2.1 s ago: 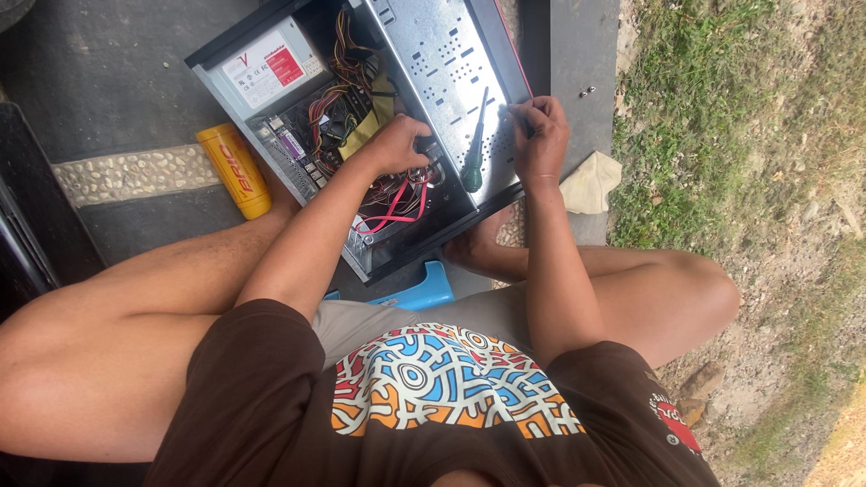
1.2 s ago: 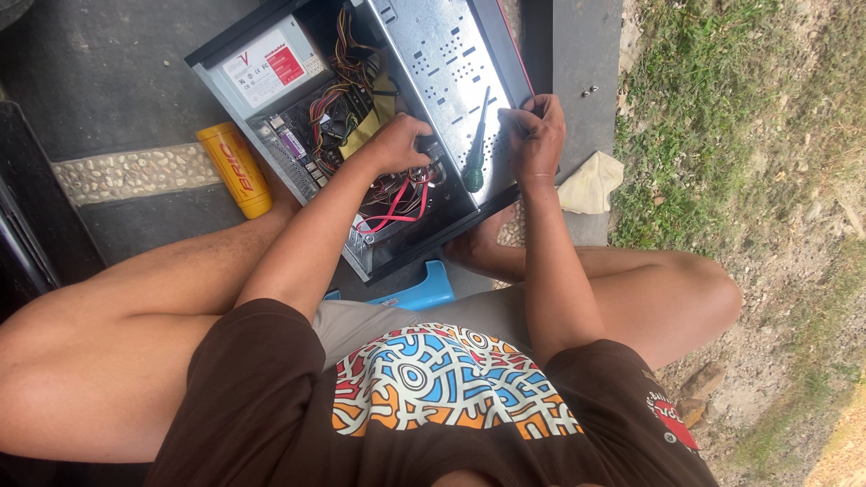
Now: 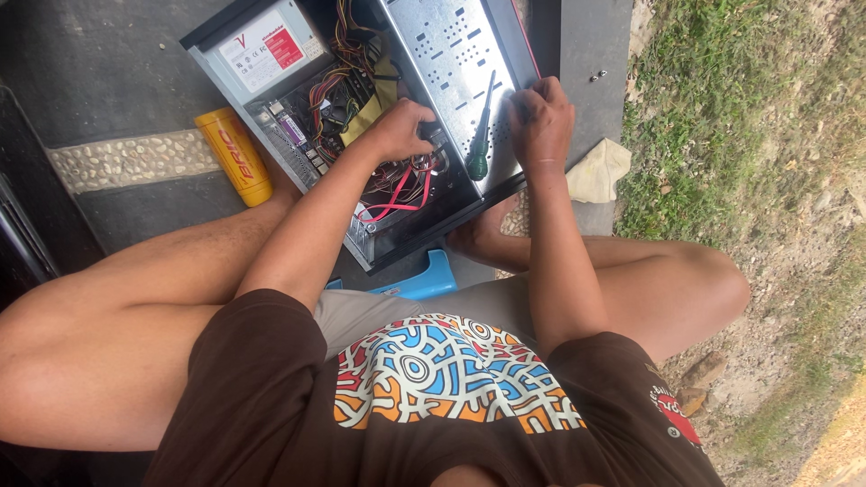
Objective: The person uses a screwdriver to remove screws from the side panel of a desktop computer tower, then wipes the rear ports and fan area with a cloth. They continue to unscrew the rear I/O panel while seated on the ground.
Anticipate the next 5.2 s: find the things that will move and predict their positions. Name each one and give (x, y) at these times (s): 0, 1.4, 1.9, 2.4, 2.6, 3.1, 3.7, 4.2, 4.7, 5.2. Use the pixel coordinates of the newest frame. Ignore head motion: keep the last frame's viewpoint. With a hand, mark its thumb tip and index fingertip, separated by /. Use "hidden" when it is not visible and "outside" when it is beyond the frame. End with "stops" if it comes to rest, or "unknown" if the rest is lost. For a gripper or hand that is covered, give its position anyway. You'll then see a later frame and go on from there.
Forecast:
green-handled screwdriver: (483, 130) (499, 127) (552, 111) (550, 113) (549, 113) (551, 112) (552, 111) (552, 103) (555, 110) (556, 109)
right hand: (508, 103)/(517, 101) (499, 143)/(514, 136) (550, 118)/(564, 108) (550, 120)/(560, 113) (550, 120)/(559, 113) (549, 120)/(559, 112) (551, 120)/(560, 110) (556, 104)/(562, 100) (559, 114)/(565, 107) (557, 113)/(565, 104)

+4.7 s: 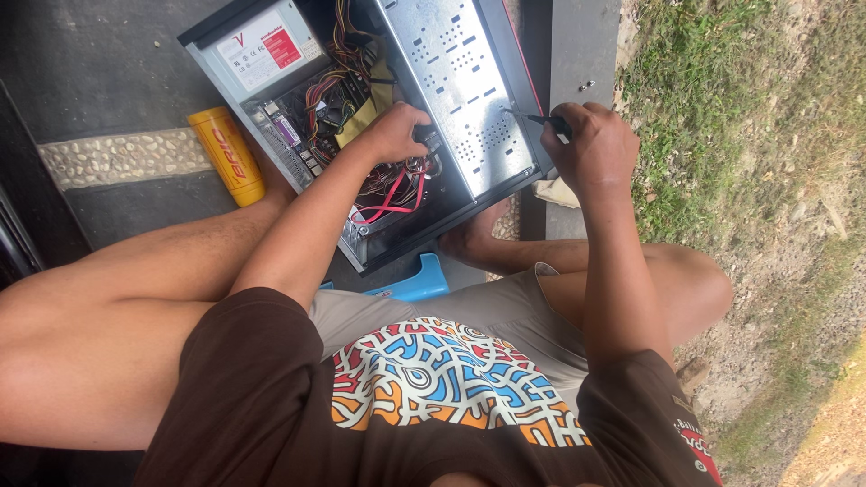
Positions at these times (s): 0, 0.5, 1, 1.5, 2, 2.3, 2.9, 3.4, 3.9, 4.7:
green-handled screwdriver: (547, 120) (548, 119) (551, 120) (547, 121) (545, 121) (545, 122) (540, 117) (539, 104) (538, 102) (544, 99)
right hand: (550, 125)/(556, 118) (549, 123)/(556, 115) (552, 126)/(558, 118) (550, 127)/(556, 120) (549, 126)/(553, 120) (548, 126)/(552, 120) (540, 122)/(549, 116) (527, 102)/(547, 94) (538, 82)/(566, 70) (543, 101)/(577, 84)

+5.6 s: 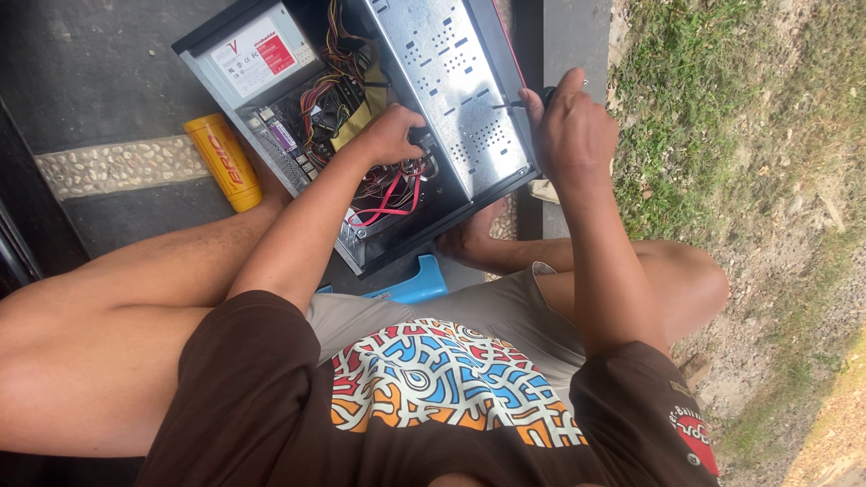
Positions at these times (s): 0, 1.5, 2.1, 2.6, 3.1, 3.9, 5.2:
green-handled screwdriver: (533, 101) (531, 95) (520, 105) (522, 108) (528, 100) (530, 97) (513, 93)
right hand: (525, 93)/(562, 96) (511, 92)/(559, 77) (521, 105)/(543, 76) (520, 115)/(550, 83) (524, 100)/(552, 84) (525, 92)/(561, 83) (507, 85)/(528, 83)

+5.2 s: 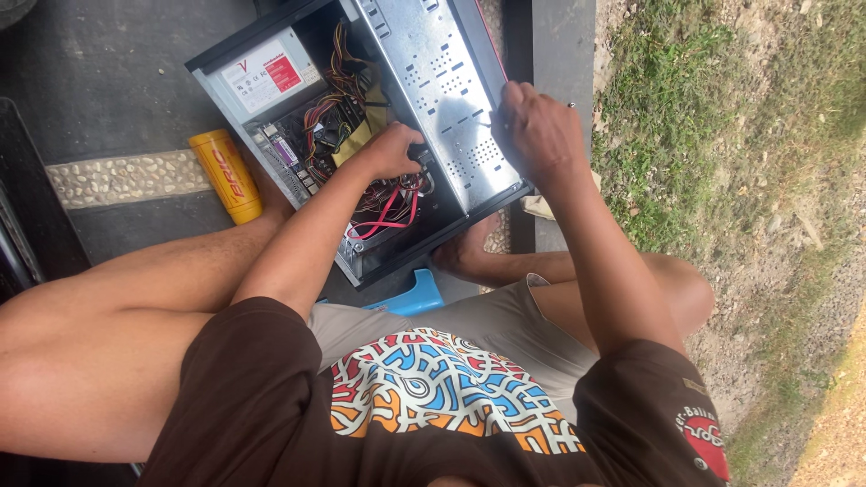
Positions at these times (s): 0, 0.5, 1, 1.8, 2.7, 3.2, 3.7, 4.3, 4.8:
green-handled screwdriver: (505, 119) (513, 130) (515, 126) (513, 128) (514, 125) (531, 80) (358, 30) (339, 20) (340, 11)
black desktop computer tower: (371, 127) (371, 127) (371, 127) (371, 127) (371, 127) (371, 127) (370, 95) (349, 103) (356, 109)
left hand: (417, 166)/(423, 150) (419, 167)/(423, 150) (421, 165)/(426, 144) (421, 164)/(426, 144) (424, 162)/(428, 140) (361, 60)/(366, 75) (252, 12)/outside (255, 3)/outside outside
right hand: (499, 112)/(519, 110) (513, 128)/(531, 136) (527, 128)/(531, 137) (519, 125)/(530, 125) (532, 114)/(530, 124) (517, 90)/(524, 109) (364, 59)/(384, 46) (364, 32)/(362, 24) (368, 34)/(368, 22)

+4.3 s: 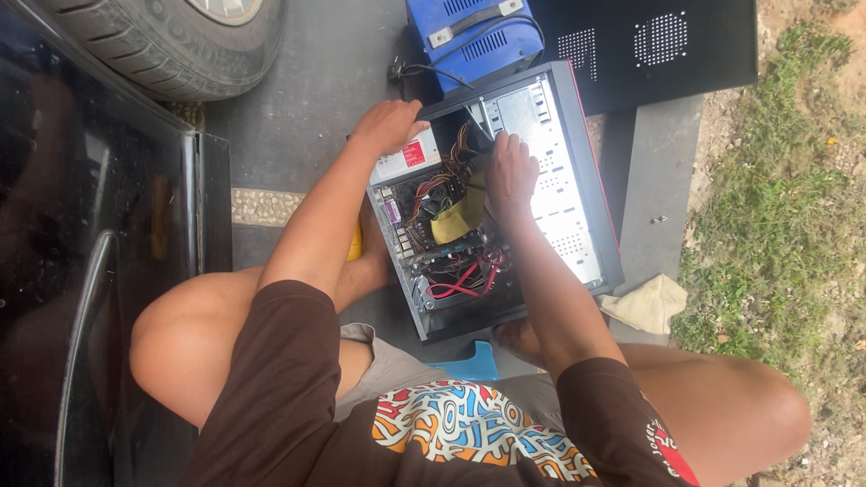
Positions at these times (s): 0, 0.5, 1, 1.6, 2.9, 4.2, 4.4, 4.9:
green-handled screwdriver: (483, 141) (486, 135) (493, 133) (503, 129) (560, 169) (639, 255) (645, 265) (628, 263)
black desktop computer tower: (484, 203) (490, 209) (506, 211) (527, 201) (589, 212) (618, 256) (620, 262) (632, 265)
left hand: (426, 123)/(411, 115) (431, 122)/(412, 114) (433, 120)/(414, 110) (431, 117)/(406, 105) (490, 199)/(471, 176) (513, 134)/(551, 156) (517, 140)/(551, 163) (514, 167)/(549, 148)
right hand: (500, 152)/(500, 146) (503, 153)/(505, 145) (506, 148)/(510, 146) (506, 140)/(516, 142) (555, 171)/(575, 177) (623, 226)/(669, 221) (632, 231)/(671, 225) (634, 224)/(658, 214)

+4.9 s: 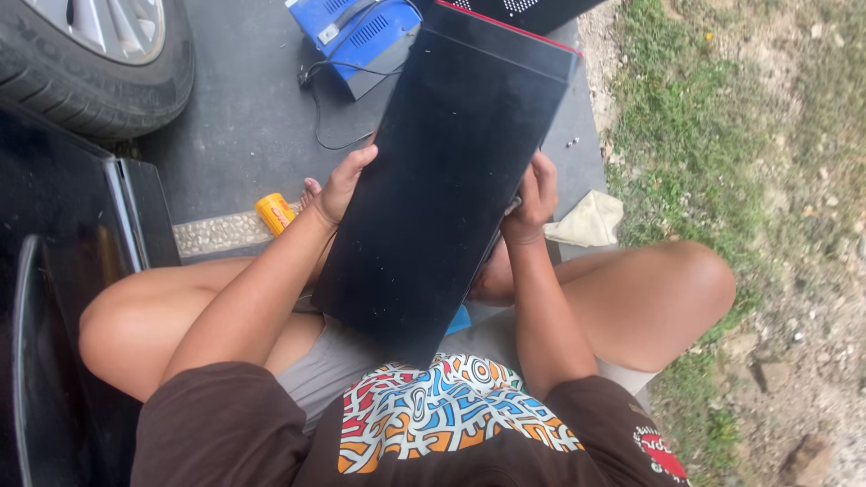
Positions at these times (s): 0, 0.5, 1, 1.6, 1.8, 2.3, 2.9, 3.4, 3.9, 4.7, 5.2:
green-handled screwdriver: (514, 204) (512, 150) (556, 159) (571, 134) (577, 167) (554, 278) (574, 274) (641, 148) (682, 47) (634, 132) (619, 141)
black desktop computer tower: (444, 179) (437, 162) (482, 159) (496, 147) (495, 145) (487, 161) (490, 154) (494, 144) (514, 98) (526, 92) (530, 90)
left hand: (372, 149)/(406, 126) (382, 162)/(381, 106) (431, 180)/(413, 110) (430, 171)/(424, 132) (399, 227)/(408, 176) (422, 268)/(400, 210) (422, 238)/(398, 181) (438, 108)/(437, 67) outside outside outside
right hand: (505, 167)/(518, 149) (490, 123)/(504, 102) (527, 130)/(532, 115) (538, 140)/(542, 132) (556, 149)/(553, 148) (512, 285)/(539, 281) (522, 250)/(546, 269) (580, 130)/(600, 160) (624, 18)/(641, 64) (594, 119)/(595, 134) (598, 157)/(595, 140)

